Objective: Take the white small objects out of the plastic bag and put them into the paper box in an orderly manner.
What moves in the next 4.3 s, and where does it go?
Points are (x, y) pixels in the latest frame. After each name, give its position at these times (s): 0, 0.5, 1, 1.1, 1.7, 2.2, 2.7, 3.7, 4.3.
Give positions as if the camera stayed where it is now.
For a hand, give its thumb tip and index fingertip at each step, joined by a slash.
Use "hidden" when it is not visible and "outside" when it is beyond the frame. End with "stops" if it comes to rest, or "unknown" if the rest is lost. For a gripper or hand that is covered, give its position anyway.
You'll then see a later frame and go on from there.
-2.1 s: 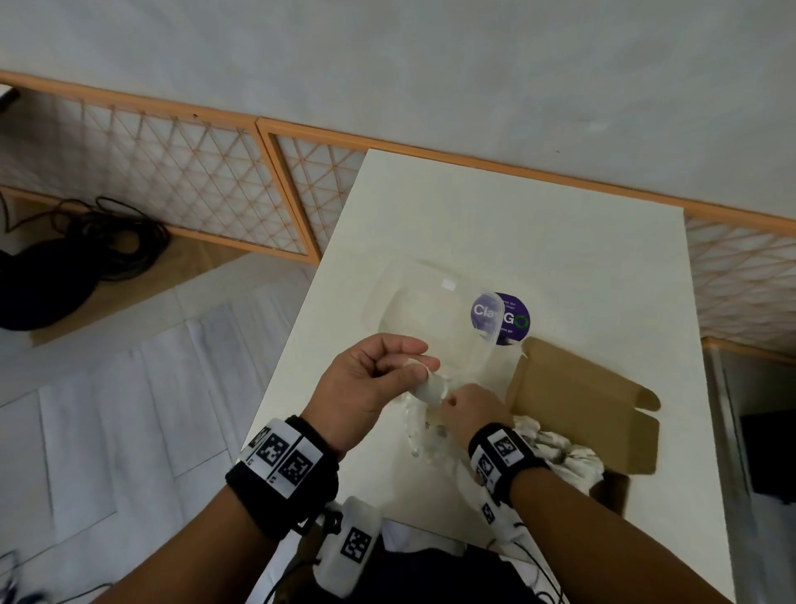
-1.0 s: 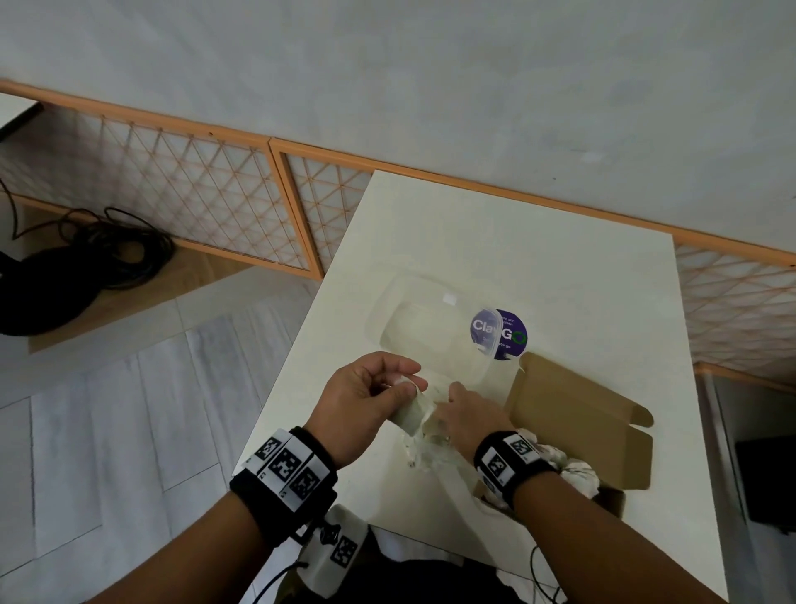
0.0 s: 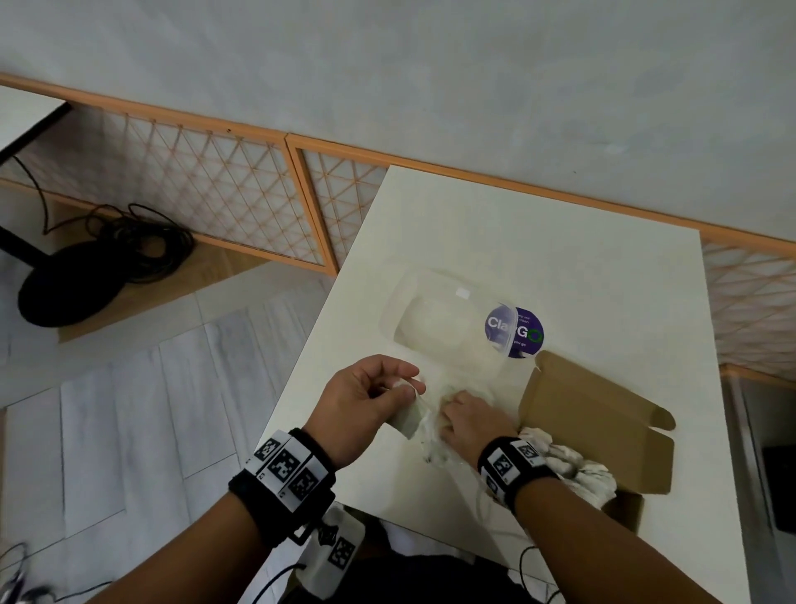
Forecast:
white tea bag: (407, 416) (409, 411) (514, 405) (534, 407) (568, 402) (598, 405) (606, 387) (537, 492) hidden
white tea bag: hidden (484, 403) (553, 367) (561, 364) (595, 394) (623, 400) (619, 388) (541, 492) hidden
left hand: (405, 391)/(412, 378) (407, 386)/(414, 375) (521, 377)/(525, 372) (539, 375)/(546, 369) (590, 375)/(588, 358) (611, 381)/(616, 367) (594, 368)/(605, 360) (448, 418)/(449, 420) (449, 424)/(451, 423)
right hand: (444, 424)/(448, 421) (489, 398)/(490, 400) (575, 370)/(576, 369) (575, 375)/(578, 376) (591, 407)/(598, 414) (613, 412)/(621, 420) (582, 394)/(585, 372) (537, 488)/(539, 487) (498, 450)/(509, 453)

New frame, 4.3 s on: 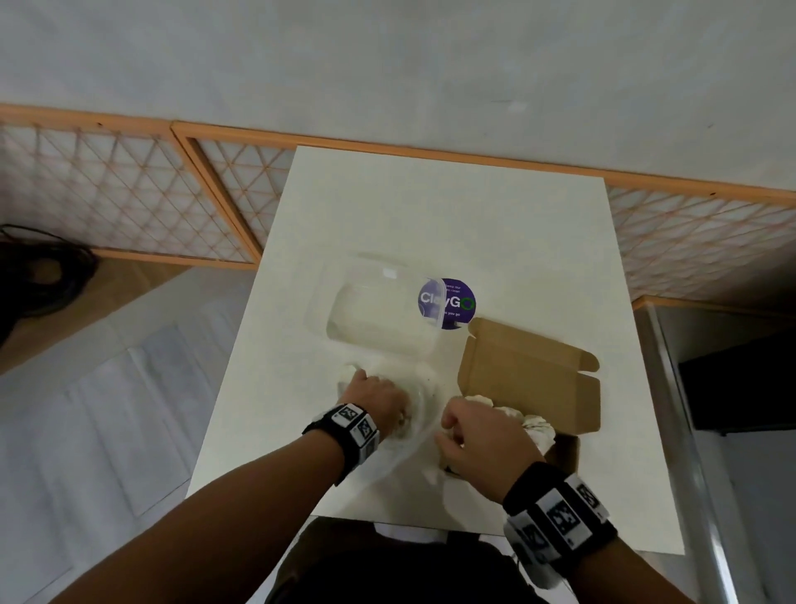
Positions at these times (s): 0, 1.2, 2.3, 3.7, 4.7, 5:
white tea bag: hidden (416, 390) (428, 385) (335, 365) (385, 395) (406, 392)
white tea bag: hidden hidden (342, 399) (323, 396) hidden hidden
left hand: (393, 410)/(396, 408) (396, 346)/(396, 356) (362, 310)/(365, 306) (326, 353)/(325, 362) (386, 394)/(376, 401) (411, 393)/(410, 396)
right hand: (438, 429)/(449, 430) (421, 400)/(416, 365) (448, 390)/(430, 380) (395, 409)/(395, 407) (429, 381)/(446, 386) (427, 389)/(443, 385)

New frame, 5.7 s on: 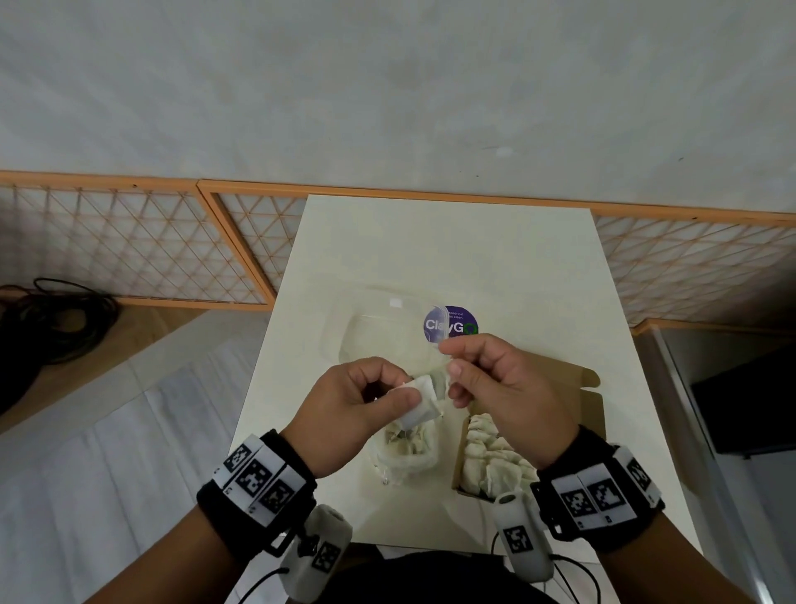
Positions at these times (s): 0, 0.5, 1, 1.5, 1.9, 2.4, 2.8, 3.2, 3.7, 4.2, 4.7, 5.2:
white tea bag: (419, 403) (434, 434) (441, 413) (431, 421) (403, 413) (350, 410) (348, 417) (356, 410) (388, 411) (474, 406) (482, 434) (479, 432)
white tea bag: (438, 382) (441, 387) (447, 378) (432, 384) (407, 402) (357, 401) (355, 407) (362, 402) hidden hidden hidden hidden
white tea bag: hidden hidden hidden hidden hidden hidden hidden hidden (437, 394) (497, 404) (485, 391) (480, 390)
left hand: (414, 394)/(408, 399) (433, 437)/(429, 435) (435, 405)/(430, 408) (428, 421)/(423, 423) (398, 403)/(395, 406) (346, 403)/(339, 403) (345, 409)/(338, 411) (352, 398)/(351, 401) (391, 411)/(392, 409) (482, 405)/(488, 397) (482, 416)/(492, 415) (478, 409)/(493, 413)
right hand: (455, 367)/(443, 351) (450, 360)/(453, 368) (463, 346)/(458, 358) (445, 383)/(448, 394) (412, 393)/(403, 399) (395, 436)/(404, 431) (413, 433)/(412, 436) (427, 407)/(432, 413) (456, 364)/(455, 369) (504, 317)/(503, 324) (543, 299)/(539, 303) (497, 364)/(487, 372)

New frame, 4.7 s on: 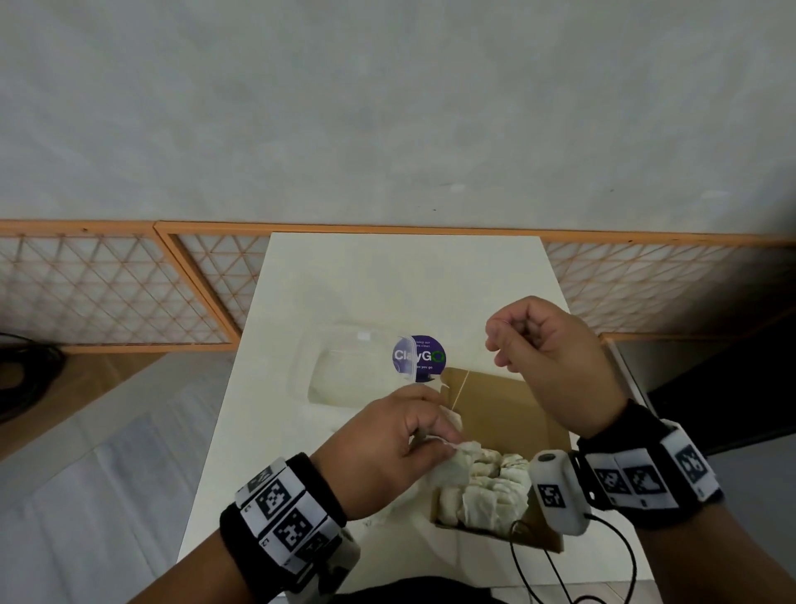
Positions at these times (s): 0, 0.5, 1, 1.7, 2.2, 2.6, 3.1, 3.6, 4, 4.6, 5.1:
white tea bag: (450, 465) (446, 463) (447, 430) (419, 428) (517, 453) (545, 521) (540, 476) (539, 475) (538, 474) (538, 474) hidden
white tea bag: hidden hidden hidden (422, 424) (521, 450) (547, 518) (542, 473) hidden hidden hidden hidden
white tea bag: (450, 421) (445, 421) (439, 421) (423, 422) (519, 447) (547, 517) (542, 472) hidden hidden hidden hidden
left hand: (449, 447)/(459, 445) (444, 441)/(458, 443) (438, 429)/(450, 424) (419, 414)/(427, 387) (473, 440)/(472, 428) (404, 464)/(403, 463) (388, 479)/(384, 476) (361, 473)/(363, 465) (359, 484)/(360, 472) (354, 471)/(359, 461) (360, 460)/(355, 443)
right hand: (497, 329)/(494, 333) (459, 394)/(450, 402) (447, 401)/(444, 417) (438, 417)/(434, 422) (515, 463)/(514, 465) (550, 514)/(548, 520) (543, 475)/(548, 476) (494, 449)/(499, 445) (375, 482)/(366, 476) (376, 462)/(376, 469) (402, 433)/(412, 435)

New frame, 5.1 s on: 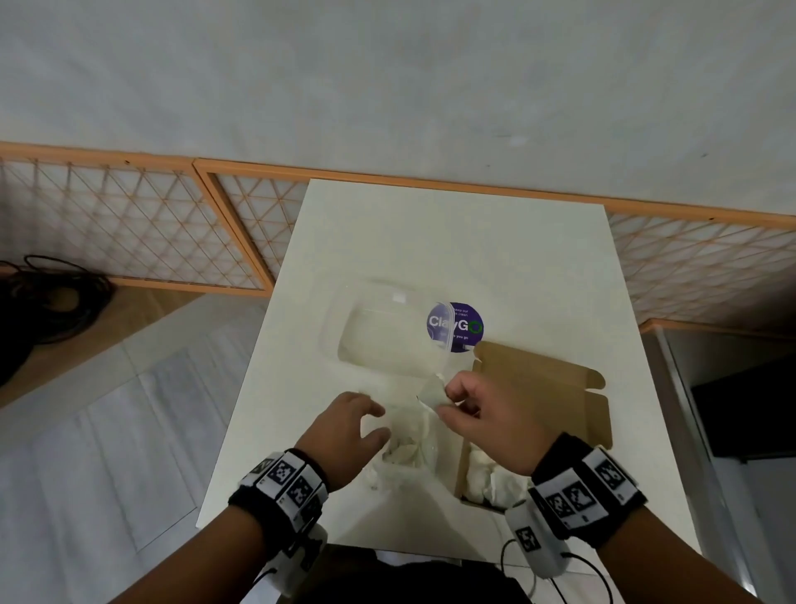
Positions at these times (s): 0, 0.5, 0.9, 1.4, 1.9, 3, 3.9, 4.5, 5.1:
white tea bag: (433, 394) (428, 419) (424, 419) (417, 423) (386, 381) (378, 416) (481, 427) (510, 433) (508, 448)
white tea bag: hidden hidden hidden hidden hidden (453, 403) (498, 382) (519, 412) (516, 443)
left hand: (388, 427)/(383, 408) (431, 402)/(435, 384) (429, 417)/(422, 412) (423, 407)/(423, 400) (393, 368)/(391, 372) (391, 387)/(383, 394) (480, 411)/(479, 412) (505, 415)/(508, 416) (506, 439)/(507, 397)
right hand: (436, 408)/(448, 412) (447, 400)/(438, 385) (440, 393)/(425, 378) (444, 417)/(410, 361) (423, 406)/(417, 413) (469, 393)/(478, 419) (539, 364)/(521, 382) (528, 385)/(525, 416) (561, 358)/(546, 378)

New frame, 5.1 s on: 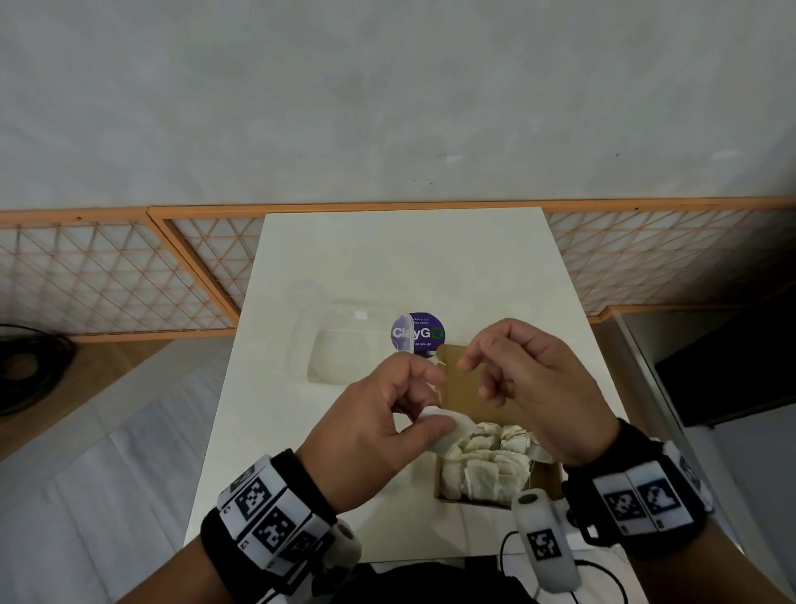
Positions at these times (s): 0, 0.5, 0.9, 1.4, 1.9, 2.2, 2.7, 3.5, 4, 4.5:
white tea bag: (448, 427) (439, 405) (523, 429) (536, 469) (540, 454) (544, 447) hidden hidden hidden hidden
white tea bag: (454, 421) (448, 393) (529, 421) (539, 464) (543, 449) (547, 444) hidden hidden hidden hidden
white tea bag: hidden hidden hidden hidden hidden hidden (380, 430) (363, 399) (373, 404) (338, 402)
left hand: (447, 419)/(442, 382) (439, 392)/(430, 368) (424, 402)/(419, 400) (386, 453)/(382, 455) (368, 451)/(376, 444) (374, 448)/(379, 437) (390, 437)/(387, 421) (352, 374)/(367, 391) (365, 376)/(373, 390) (333, 380)/(337, 386)
right hand: (488, 342)/(475, 360) (451, 406)/(441, 399) (533, 428)/(537, 432) (543, 465)/(546, 465) (544, 467)/(545, 460) (538, 457)/(556, 456) (494, 455)/(503, 448) (366, 414)/(365, 378) (390, 380)/(386, 398) (373, 406)/(364, 417)

